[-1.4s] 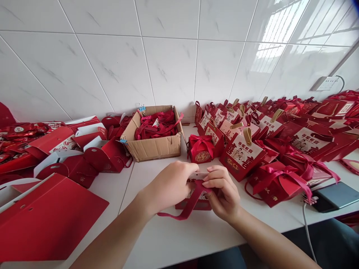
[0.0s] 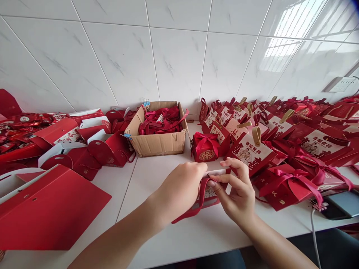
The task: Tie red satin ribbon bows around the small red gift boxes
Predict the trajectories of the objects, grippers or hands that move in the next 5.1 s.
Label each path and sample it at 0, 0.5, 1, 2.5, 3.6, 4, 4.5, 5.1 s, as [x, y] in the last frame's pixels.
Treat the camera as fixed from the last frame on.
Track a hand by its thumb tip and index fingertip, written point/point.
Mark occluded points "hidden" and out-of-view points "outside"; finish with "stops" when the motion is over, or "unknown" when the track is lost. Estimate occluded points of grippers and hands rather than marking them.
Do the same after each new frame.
small red gift box with illustrated card: [209, 192] [210, 192] [212, 195] [209, 186] [214, 186] stops
dark red ribbon strap: [201, 198] [201, 199] [196, 197] [205, 182] [206, 187] [206, 191] [206, 190] [208, 175]
left hand: [205, 180]/[198, 187] [205, 181]/[199, 187] [215, 191]/[207, 192] [199, 174]/[213, 178] [212, 184]/[219, 185] [205, 187]/[219, 193] [203, 190]/[218, 196] [210, 181]/[221, 172]
right hand: [214, 179]/[212, 179] [213, 180]/[213, 179] [213, 178]/[217, 169] [215, 194]/[219, 190] [216, 191]/[220, 188] [216, 190]/[221, 188] [216, 189]/[221, 188] [213, 182]/[219, 178]

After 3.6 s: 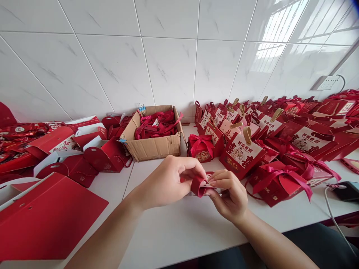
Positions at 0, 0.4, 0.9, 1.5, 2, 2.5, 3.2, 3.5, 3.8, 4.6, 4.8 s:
dark red ribbon strap: [197, 187] [197, 191] [198, 190] [200, 176] [198, 173] [198, 173] [198, 173] [197, 173] [202, 173] [201, 169] [201, 169]
left hand: [202, 184]/[208, 184] [196, 187]/[208, 192] [194, 190]/[208, 195] [202, 181]/[211, 172] [199, 174]/[202, 170] [198, 176]/[199, 172] [201, 180]/[211, 161] [200, 184]/[209, 161] [201, 179]/[211, 163] [206, 173]/[208, 174] [206, 172]/[209, 174]
right hand: [207, 190]/[211, 187] [207, 190]/[211, 187] [208, 189]/[211, 187] [206, 183]/[210, 178] [206, 182]/[202, 171] [206, 183]/[203, 175] [208, 184]/[208, 184] [207, 185]/[207, 185] [209, 181]/[211, 184] [207, 179]/[211, 178] [209, 175]/[213, 177]

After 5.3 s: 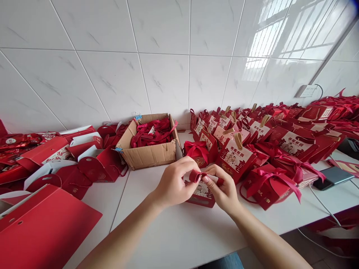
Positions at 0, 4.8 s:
small red gift box: [44, 228] [134, 163]
right hand: [204, 178]/[206, 183] [153, 156]/[155, 144]

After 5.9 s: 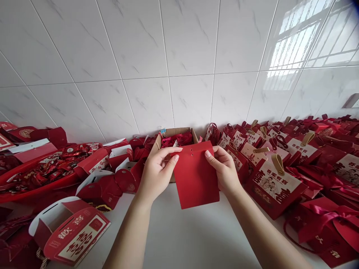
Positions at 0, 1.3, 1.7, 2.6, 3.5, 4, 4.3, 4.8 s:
small red gift box: [196, 176] [197, 182] [192, 200] [198, 209] [203, 201] [206, 202] [208, 206] [209, 206]
left hand: [179, 156]/[181, 150] [184, 160]/[186, 162] [184, 177]/[185, 184] [199, 201]/[198, 175] [193, 182]/[190, 186] [199, 181]/[195, 184] [179, 136]/[176, 135] [174, 131]/[171, 131]
right hand: [208, 152]/[207, 156] [206, 153]/[205, 152] [201, 179]/[196, 178] [206, 181]/[195, 180] [199, 185]/[201, 179] [210, 186]/[209, 188] [211, 191]/[213, 196] [213, 192]/[214, 195]

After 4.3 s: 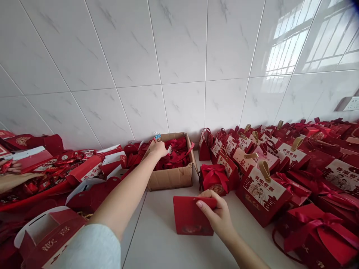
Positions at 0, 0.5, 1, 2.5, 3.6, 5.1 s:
small red gift box: [194, 216] [195, 216] [195, 219] [202, 214] [201, 207] [199, 205]
white and red illustrated card: hidden [169, 143] [146, 142] [200, 190] [200, 190] outside
left hand: [171, 143]/[168, 142] [167, 138]/[165, 138] [139, 142]/[136, 135] [185, 194]/[189, 172] [188, 191]/[185, 190] [178, 196]/[173, 179]
right hand: [197, 201]/[200, 205] [198, 202]/[200, 204] [199, 202]/[201, 205] [210, 200]/[218, 175] [219, 194]/[219, 191] [209, 192]/[208, 192]

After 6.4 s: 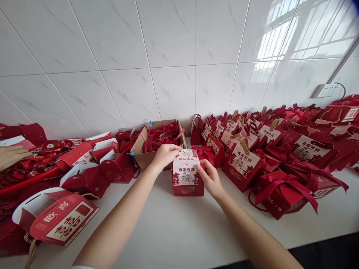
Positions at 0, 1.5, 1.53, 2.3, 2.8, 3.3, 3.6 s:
small red gift box: [188, 179] [187, 184] [187, 184] [184, 186] stops
white and red illustrated card: [186, 167] [186, 175] [186, 175] [184, 177] stops
left hand: [179, 151]/[182, 151] [186, 171]/[185, 169] [186, 172]/[185, 169] [184, 172]/[182, 171] [184, 172]/[183, 171] [183, 173]/[180, 175] [183, 174]/[176, 178]
right hand: [198, 167]/[197, 169] [199, 168]/[196, 167] [199, 169]/[196, 167] [198, 169]/[194, 167] [191, 172]/[195, 168] [191, 172]/[195, 170] [186, 141]/[186, 140]

